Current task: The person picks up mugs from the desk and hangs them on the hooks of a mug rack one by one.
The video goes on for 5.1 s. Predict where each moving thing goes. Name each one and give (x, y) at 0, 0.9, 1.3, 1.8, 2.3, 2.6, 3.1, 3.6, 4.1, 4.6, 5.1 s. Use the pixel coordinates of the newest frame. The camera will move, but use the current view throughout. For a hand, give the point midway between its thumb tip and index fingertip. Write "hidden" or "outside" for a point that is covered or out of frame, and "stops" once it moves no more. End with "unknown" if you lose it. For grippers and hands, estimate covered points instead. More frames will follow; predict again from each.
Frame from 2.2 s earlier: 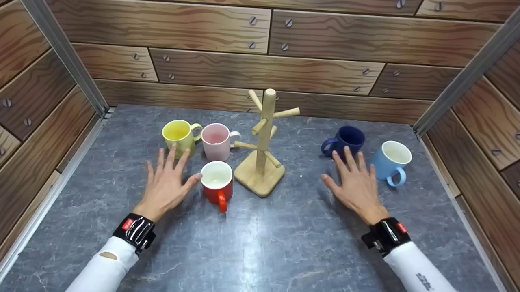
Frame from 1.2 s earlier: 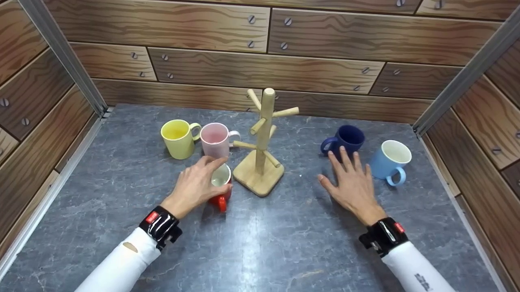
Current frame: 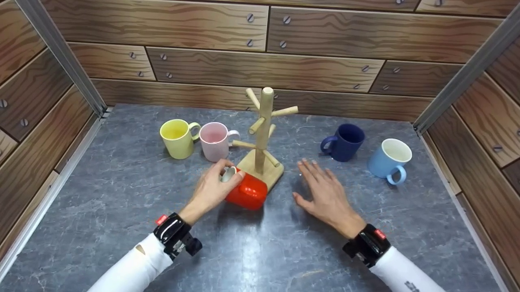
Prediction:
red mug: (246, 190) (264, 192) (267, 184) (268, 179) stops
left hand: (248, 174) (262, 175) (265, 183) (265, 178) (262, 174) (261, 175) (261, 174) (256, 171) (247, 168) (254, 145) (264, 134)
right hand: (303, 182) (282, 196) (286, 188) (288, 179) (287, 174) (287, 174) (287, 175) (289, 173) (293, 171) (315, 134) (305, 114)

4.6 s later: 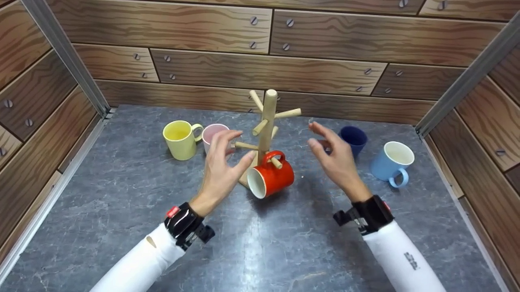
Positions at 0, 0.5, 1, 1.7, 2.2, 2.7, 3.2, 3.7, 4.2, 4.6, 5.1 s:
pink mug: (211, 135) (211, 135) (211, 135) (211, 135) (211, 135) (211, 135) (221, 142) (217, 143) (225, 147) (234, 153) (244, 161)
wooden mug rack: (266, 141) (265, 142) (276, 141) stops
left hand: (257, 147) (267, 136) (268, 131) (232, 136) (234, 137) (242, 136) (235, 139) (229, 139) (228, 141) (234, 145) (245, 150)
right hand: (318, 136) (308, 117) (316, 127) (324, 136) (329, 149) (326, 157) (323, 158) (323, 158) (325, 160) (317, 163) (294, 159)

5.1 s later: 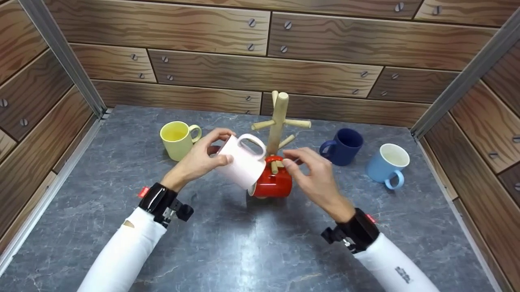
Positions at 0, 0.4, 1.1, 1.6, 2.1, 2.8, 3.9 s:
pink mug: (241, 162) (243, 166) (238, 151) (246, 146) (251, 142) stops
left hand: (242, 151) (245, 154) (236, 132) (244, 129) (249, 131) (249, 135) (227, 161)
right hand: (291, 160) (273, 162) (268, 149) (276, 143) (281, 143) (284, 147) (344, 163)

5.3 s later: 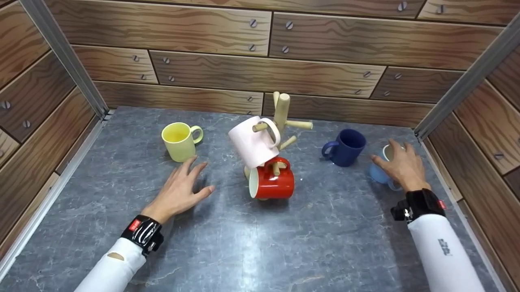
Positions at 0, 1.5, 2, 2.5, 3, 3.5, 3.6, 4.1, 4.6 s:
light blue mug: (382, 166) (370, 172) (344, 174) (324, 185) (317, 187) (316, 183) (314, 180) (311, 172) (311, 167)
left hand: (219, 178) (220, 173) (230, 174) (286, 199) (320, 191) (320, 183) (318, 182) (315, 176) (304, 171)
right hand: (384, 151) (375, 161) (349, 168) (328, 178) (318, 184) (326, 179) (331, 175) (348, 172) (339, 149)

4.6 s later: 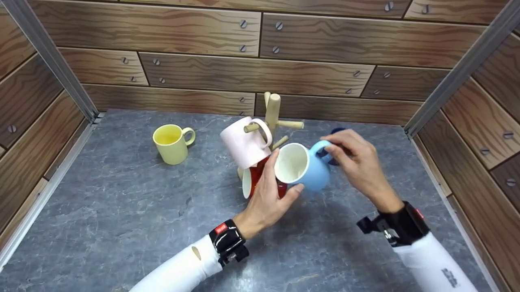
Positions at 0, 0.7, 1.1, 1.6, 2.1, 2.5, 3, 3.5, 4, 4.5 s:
pink mug: (246, 143) (246, 143) (246, 143) (246, 143) (246, 143) (246, 143) (246, 143) (246, 143) (252, 136) (259, 125)
light blue mug: (302, 166) (297, 154) (296, 153) (291, 152) (287, 151) (289, 150) (289, 150) (289, 150) (286, 155) (281, 159)
wooden mug rack: (272, 134) (272, 134) (272, 134) (272, 134) (272, 134) (272, 134) (272, 134) (270, 127) (274, 131) (280, 125)
left hand: (296, 170) (288, 167) (287, 168) (284, 171) (276, 175) (256, 172) (254, 134) (257, 134) (256, 126) (260, 115)
right hand: (330, 148) (314, 128) (309, 124) (300, 124) (294, 125) (300, 125) (310, 130) (309, 131) (308, 138) (301, 146)

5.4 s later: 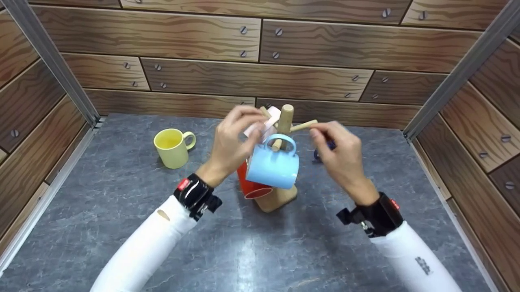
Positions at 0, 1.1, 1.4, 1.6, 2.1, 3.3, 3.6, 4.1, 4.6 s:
red mug: (253, 185) (252, 183) (245, 173) (244, 170) (251, 169) stops
pink mug: (267, 122) (266, 120) (273, 118) (288, 122) (292, 125) stops
light blue mug: (273, 166) (269, 163) (261, 157) (258, 152) (252, 143) (248, 138) stops
wooden mug rack: (284, 129) (282, 134) (277, 139) (276, 141) (271, 146) stops
left hand: (274, 127) (279, 148) (268, 139) (264, 134) (258, 123) (230, 140) (227, 155) (226, 172) (224, 181)
right hand: (316, 135) (320, 131) (316, 135) (313, 138) (304, 143) (343, 131) (344, 133) (336, 138) (332, 145)

